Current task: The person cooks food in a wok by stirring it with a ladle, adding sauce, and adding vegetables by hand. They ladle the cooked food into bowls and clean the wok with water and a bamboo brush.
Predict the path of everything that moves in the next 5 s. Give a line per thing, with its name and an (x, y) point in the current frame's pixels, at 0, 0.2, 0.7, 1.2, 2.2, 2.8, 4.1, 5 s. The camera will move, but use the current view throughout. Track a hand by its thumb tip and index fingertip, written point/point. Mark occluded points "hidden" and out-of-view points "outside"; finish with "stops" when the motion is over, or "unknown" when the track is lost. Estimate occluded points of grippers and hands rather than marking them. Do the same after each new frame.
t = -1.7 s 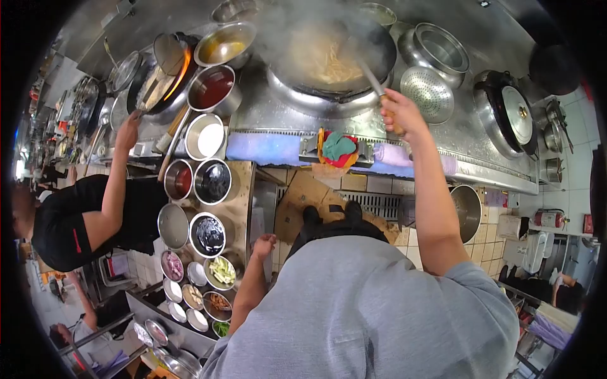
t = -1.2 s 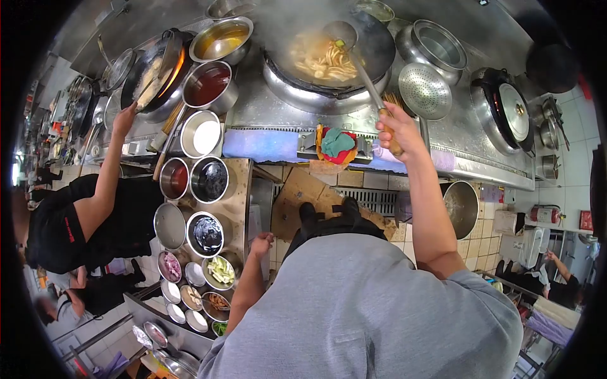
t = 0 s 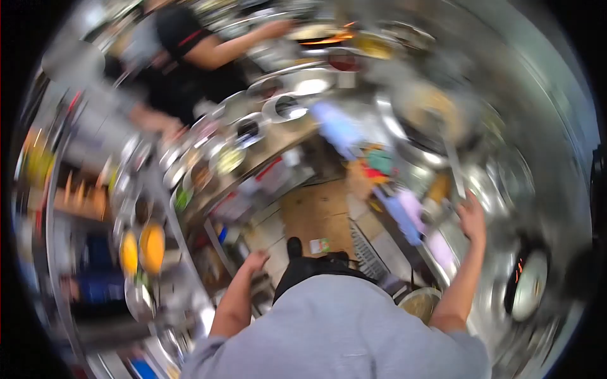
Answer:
steel ladle with wooden handle: (453, 163) (474, 144) (331, 146) (151, 225) (134, 226) (143, 238) (149, 252) (393, 155)
left hand: (270, 257)/(266, 253) (264, 261)/(262, 260) (219, 316)/(224, 314) (218, 356)/(219, 352) (202, 337)/(206, 334) (199, 337)/(201, 334) (196, 334)/(200, 331) (276, 274)/(279, 276)
right hand: (462, 210)/(469, 191) (459, 172)/(457, 167) (346, 234)/(328, 236) (154, 275)/(149, 265) (107, 270)/(109, 271) (113, 277)/(115, 280) (122, 283)/(122, 286) (450, 221)/(432, 202)

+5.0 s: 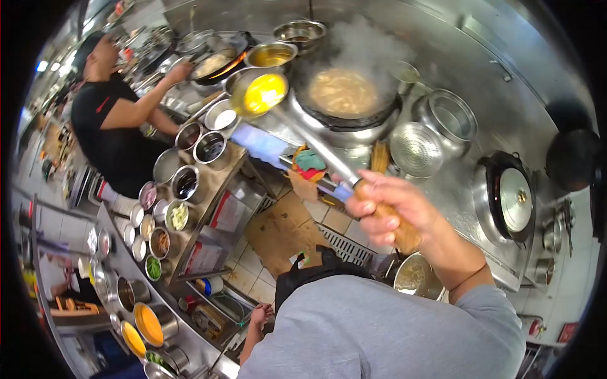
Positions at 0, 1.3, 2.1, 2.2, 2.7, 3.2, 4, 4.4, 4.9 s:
steel ladle with wooden handle: (318, 149) (371, 104) (374, 113) (376, 110) (397, 142) (400, 189) stops
left hand: (266, 302)/(270, 303) (239, 217)/(240, 221) (310, 215)/(313, 212) (322, 210)/(326, 206) (333, 204)/(336, 193) (325, 204)/(326, 195) (332, 206)/(325, 197) stops
right hand: (368, 189)/(344, 180) (362, 112)/(366, 114) (366, 139)/(374, 129) (369, 139)/(377, 131) (388, 184)/(397, 172) (381, 226)/(398, 215) (404, 268)/(415, 266) (402, 272)/(413, 269) (405, 275)/(415, 271)

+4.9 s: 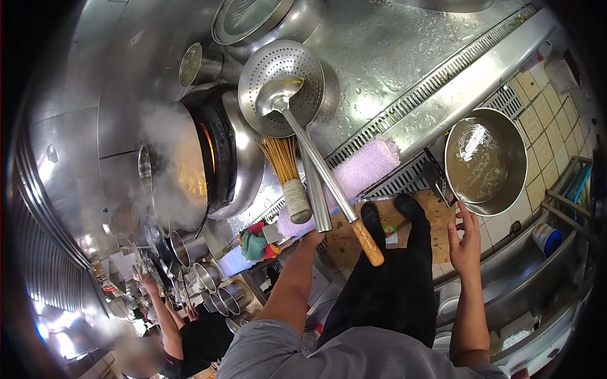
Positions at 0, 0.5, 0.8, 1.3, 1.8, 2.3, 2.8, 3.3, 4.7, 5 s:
handful of green vegetable strips: hidden hidden hidden hidden hidden hidden (318, 359) (294, 372) (185, 175) (185, 175)
left hand: (328, 220)/(317, 213) (327, 220)/(318, 212) (325, 222)/(319, 217) (315, 305)/(317, 297) (354, 359)/(357, 354) (383, 351)/(387, 345) (385, 349)/(389, 344) (376, 349)/(380, 345) (335, 325)/(338, 322) (280, 304)/(277, 301)
right hand: (453, 224)/(462, 201) (455, 221)/(462, 199) (458, 216)/(464, 193) (257, 230)/(271, 238) outside outside outside outside (145, 184)/(138, 166) (349, 207)/(364, 195)

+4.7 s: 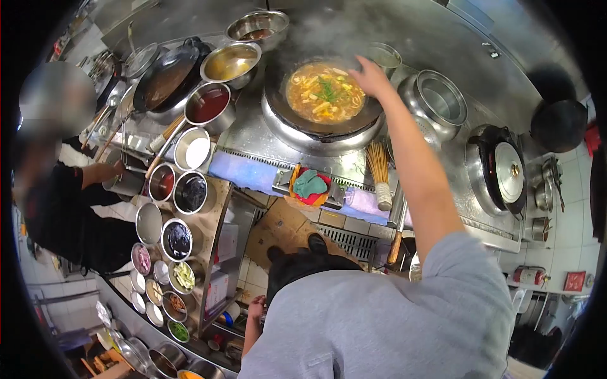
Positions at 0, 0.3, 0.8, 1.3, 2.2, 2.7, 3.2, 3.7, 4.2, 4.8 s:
steel ladle with wooden handle: (401, 216) (401, 216) (416, 155) (221, 81) (351, 95) (382, 123) (419, 196) (407, 200) stops
teal cloth: (309, 184) (309, 184) (321, 184) (227, 252) (246, 262) (262, 287) (254, 295) (254, 298) (239, 311) (237, 307)
left hand: (263, 296)/(263, 295) (265, 242)/(259, 238) (316, 196)/(316, 173) (235, 252)/(234, 251) (250, 268)/(243, 261) (269, 292)/(254, 284) (263, 303)/(255, 297) (260, 306)/(256, 299) (245, 318)/(240, 313) (243, 311)/(236, 309)
right hand: (354, 71)/(360, 57) (405, 225)/(409, 227) (400, 198)/(403, 192) (222, 99)/(221, 103) (359, 164)/(366, 144) (386, 172)/(389, 159) (411, 235)/(419, 219) (349, 237)/(351, 224) (302, 260)/(302, 254) (350, 290)/(349, 291)

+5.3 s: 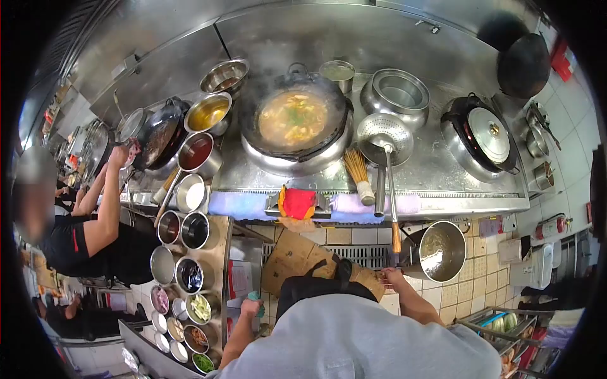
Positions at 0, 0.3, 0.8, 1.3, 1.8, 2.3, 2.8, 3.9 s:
steel ladle with wooden handle: (392, 194) (392, 194) (397, 187) (399, 165) (387, 188) (391, 190) stops
teal cloth: (254, 300) (255, 270) (257, 262) (251, 276) (253, 271) (257, 277) (258, 278) (253, 283)
left hand: (261, 302)/(254, 299) (259, 275)/(246, 266) (263, 268)/(256, 267) (256, 280)/(258, 279) (258, 277)/(258, 274) (262, 281)/(256, 280) (264, 281)/(259, 283) (258, 288)/(260, 288)
right hand: (384, 270)/(381, 270) (408, 241)/(397, 245) (394, 213)/(399, 206) (393, 203)/(401, 194) (390, 221)/(398, 209) (392, 228)/(401, 212) (390, 226)/(400, 209) (311, 246)/(313, 249)

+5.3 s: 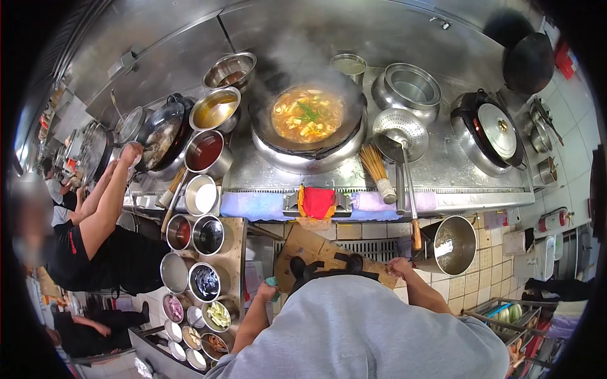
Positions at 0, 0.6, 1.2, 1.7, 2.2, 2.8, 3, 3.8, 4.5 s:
steel ladle with wooden handle: (410, 188) (412, 189) (358, 109) (349, 111) (340, 122) (332, 140) (384, 151) (412, 164) (411, 190)
teal cloth: (272, 285) (272, 287) (267, 300) (267, 314) (265, 302) (285, 312) (278, 306) (291, 244) (272, 280)
left hand: (279, 288)/(269, 283) (277, 292)/(276, 290) (274, 301)/(270, 302) (276, 313)/(272, 316) (273, 302)/(270, 302) (292, 314)/(287, 313) (285, 305)/(278, 302) (293, 251)/(293, 244) (277, 284)/(272, 282)
right hand: (390, 264)/(386, 265) (420, 219)/(418, 216) (365, 139)/(370, 136) (358, 147)/(361, 134) (360, 160)/(361, 147) (375, 165)/(366, 148) (408, 177)/(404, 162) (405, 210)/(414, 198) (342, 238)/(344, 235)

